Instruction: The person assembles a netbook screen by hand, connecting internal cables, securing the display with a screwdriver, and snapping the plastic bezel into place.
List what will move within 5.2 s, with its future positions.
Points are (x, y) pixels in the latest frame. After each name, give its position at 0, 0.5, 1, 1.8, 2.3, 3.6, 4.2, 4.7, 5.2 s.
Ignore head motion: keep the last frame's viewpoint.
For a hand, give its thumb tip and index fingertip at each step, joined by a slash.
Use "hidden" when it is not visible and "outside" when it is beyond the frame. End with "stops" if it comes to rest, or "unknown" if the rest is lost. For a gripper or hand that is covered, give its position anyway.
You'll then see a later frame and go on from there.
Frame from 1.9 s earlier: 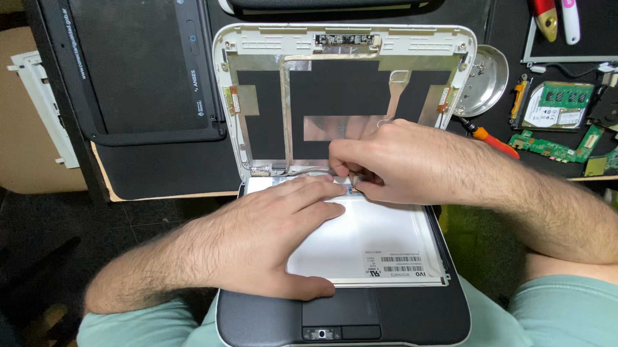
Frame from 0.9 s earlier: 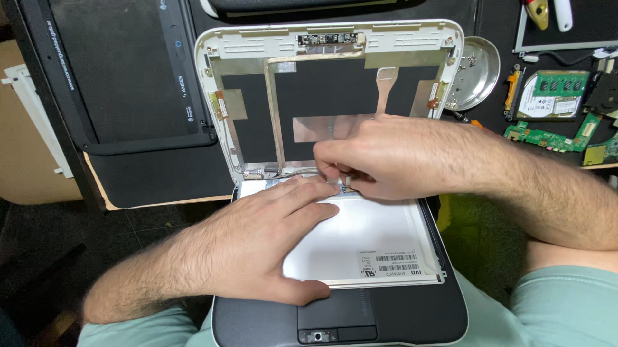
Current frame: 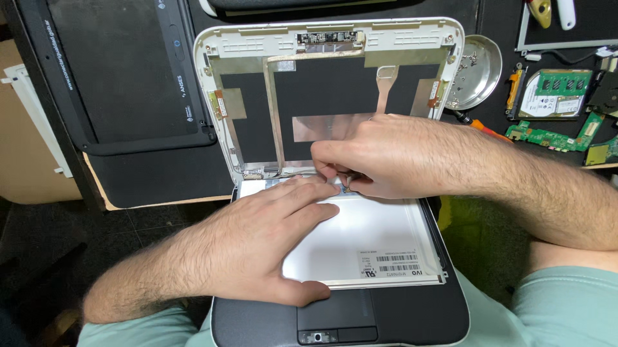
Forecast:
netbook LCD panel: (341, 234) (342, 235) (341, 235) (340, 238) (331, 239) (327, 134) (330, 110) (332, 121) (331, 115)
left hand: (322, 296)/(335, 212) (323, 295)/(339, 216) (335, 294)/(337, 212) (335, 291)/(340, 209) (235, 234)/(269, 227) (213, 160)/(219, 161) (224, 136)/(215, 116) (218, 152)/(218, 123) (223, 147)/(220, 125)
right hand: (348, 180)/(338, 177) (348, 178)/(338, 179) (346, 179)/(333, 182) (367, 196)/(352, 189) (379, 230)/(350, 199) (432, 142)/(435, 134) (426, 126)/(446, 99) (422, 133)/(454, 88) (421, 126)/(445, 85)

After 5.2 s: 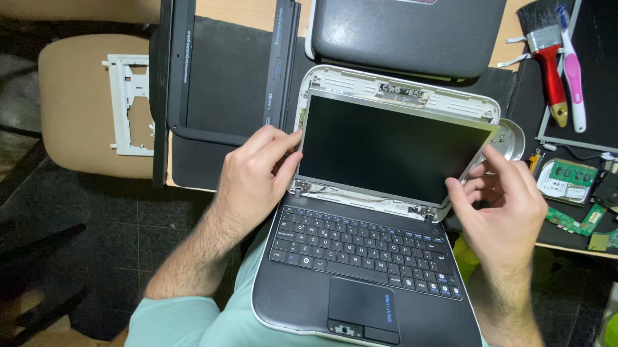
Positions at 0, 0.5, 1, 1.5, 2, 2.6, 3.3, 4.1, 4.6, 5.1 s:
netbook LCD panel: (387, 149) (378, 144) (371, 164) (362, 167) (365, 164) stops
open black and white netbook: (369, 213) (371, 206) (362, 229) (359, 227) (361, 226) (359, 221) stops
orange-handled screwdriver: (521, 204) (521, 204) (521, 204) (521, 204) (521, 204) (521, 204) (521, 204) (521, 204) (521, 204) (503, 194)
left hand: (296, 153)/(301, 135) (294, 158)/(292, 122) (290, 182)/(290, 146) (287, 185)/(290, 150) (290, 187)/(317, 131) (286, 188)/(307, 124) (281, 180)/(310, 120) (285, 184)/(311, 121) (286, 185)/(315, 129) (316, 164)/(318, 164)
right hand: (455, 177)/(482, 148) (446, 201)/(465, 167) (437, 224)/(455, 186) (426, 221)/(441, 183) (431, 218)/(437, 171) (435, 215)/(439, 176) (439, 210)/(437, 167) (439, 212)/(437, 171) (440, 210)/(434, 179) (484, 209)/(494, 186)

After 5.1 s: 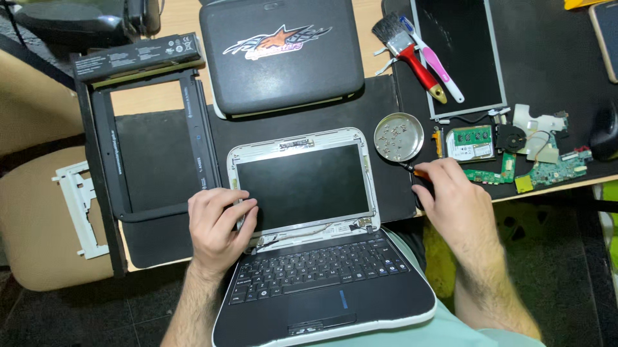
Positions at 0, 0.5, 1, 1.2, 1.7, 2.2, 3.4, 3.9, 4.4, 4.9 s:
orange-handled screwdriver: (421, 173) (416, 181) (417, 169) (403, 174) (394, 183) (296, 218) (281, 126) (257, 148) (256, 151) (246, 153)
round metal screw dish: (399, 137) (399, 137) (399, 137) (399, 137) (388, 138) (300, 175) (291, 182) stops
left hand: (255, 204)/(256, 204) (249, 195)/(250, 195) (253, 196)/(251, 203) (253, 195)/(250, 202) (252, 196)/(250, 201) (255, 197)/(251, 200) (300, 211)/(280, 182) (300, 215)/(285, 186) (300, 214)/(284, 187) (284, 188)/(278, 180)
right hand: (418, 190)/(416, 168) (416, 182)/(412, 171) (398, 158)/(420, 165) (389, 164)/(408, 175) (390, 161)/(407, 186) (313, 195)/(331, 209) (304, 140)/(310, 128) (292, 159)/(296, 159) (291, 163)/(296, 163) (293, 157)/(297, 156)

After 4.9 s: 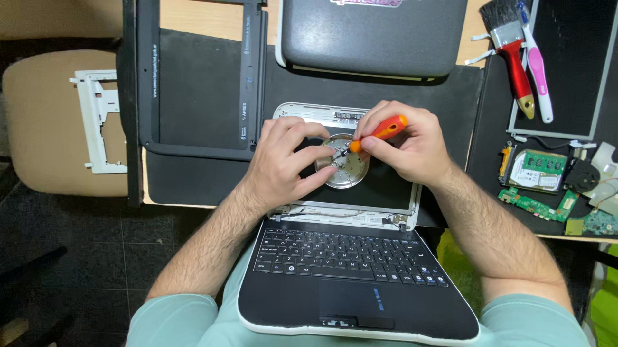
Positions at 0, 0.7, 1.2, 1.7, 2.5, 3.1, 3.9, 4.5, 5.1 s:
orange-handled screwdriver: (377, 133) (372, 136) (376, 135) (377, 136) (375, 138) (370, 118) (283, 100) (282, 103) hidden
left hand: (335, 165)/(331, 155) (330, 157)/(327, 157) (330, 156)/(326, 157) (329, 155)/(328, 155) (328, 155)/(327, 153) (294, 137)/(284, 137) (267, 140)/(273, 136) (271, 144)/(275, 137) (270, 146)/(275, 140)
right hand: (361, 136)/(365, 136) (355, 141)/(360, 137) (355, 139)/(361, 135) (360, 140)/(363, 135) (354, 146)/(360, 138) (352, 125)/(359, 110) (274, 113)/(275, 94) (276, 115)/(271, 93) (265, 109)/(267, 97)

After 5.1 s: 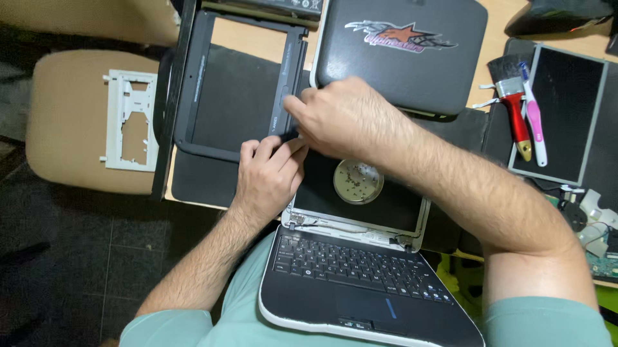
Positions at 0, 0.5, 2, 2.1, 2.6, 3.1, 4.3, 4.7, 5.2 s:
orange-handled screwdriver: hidden hidden hidden hidden hidden (404, 137) (397, 156) (396, 158) (391, 164)
left hand: (300, 157)/(305, 153) (299, 156)/(303, 156) (298, 156)/(299, 159) (298, 156)/(298, 159) (300, 156)/(299, 160) (301, 156)/(306, 144) (352, 149)/(352, 150) stops
right hand: (303, 124)/(306, 113) (303, 124)/(299, 116) (303, 127)/(302, 130) (306, 125)/(300, 127) (312, 126)/(311, 127) (383, 140)/(387, 134) (380, 158)/(398, 145) (378, 161)/(397, 147) (373, 169)/(388, 154)

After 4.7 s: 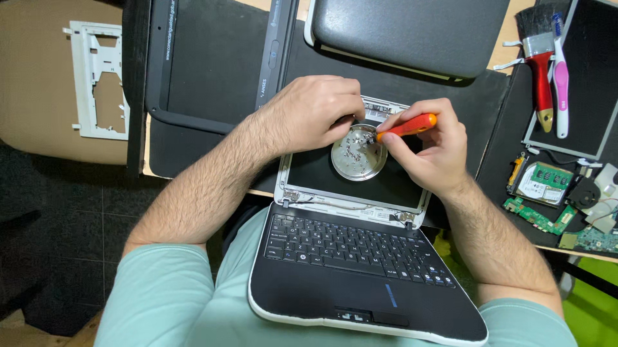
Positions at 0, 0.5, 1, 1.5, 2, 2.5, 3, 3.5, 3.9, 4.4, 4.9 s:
orange-handled screwdriver: (402, 129) (396, 136) (410, 126) (422, 114) (421, 115) (425, 115) (424, 116) (423, 116) (417, 119) (397, 132) (411, 122)
left hand: (351, 114)/(350, 119) (352, 117)/(350, 120) (352, 120)/(353, 125) (364, 144)/(358, 141) (365, 146)/(358, 143) (354, 152)/(351, 147) (350, 147)/(346, 143) (351, 116)/(354, 116) (354, 125)/(355, 125) (354, 129)/(354, 128) (353, 133)/(357, 132)
right hand: (382, 133)/(404, 117) (375, 142)/(393, 125) (392, 128)/(415, 110) (410, 113)/(433, 95) (405, 117)/(427, 99) (407, 116)/(429, 99) (406, 117)/(429, 99) (408, 116)/(428, 98) (402, 118)/(421, 101) (377, 135)/(395, 121) (394, 122)/(414, 106)

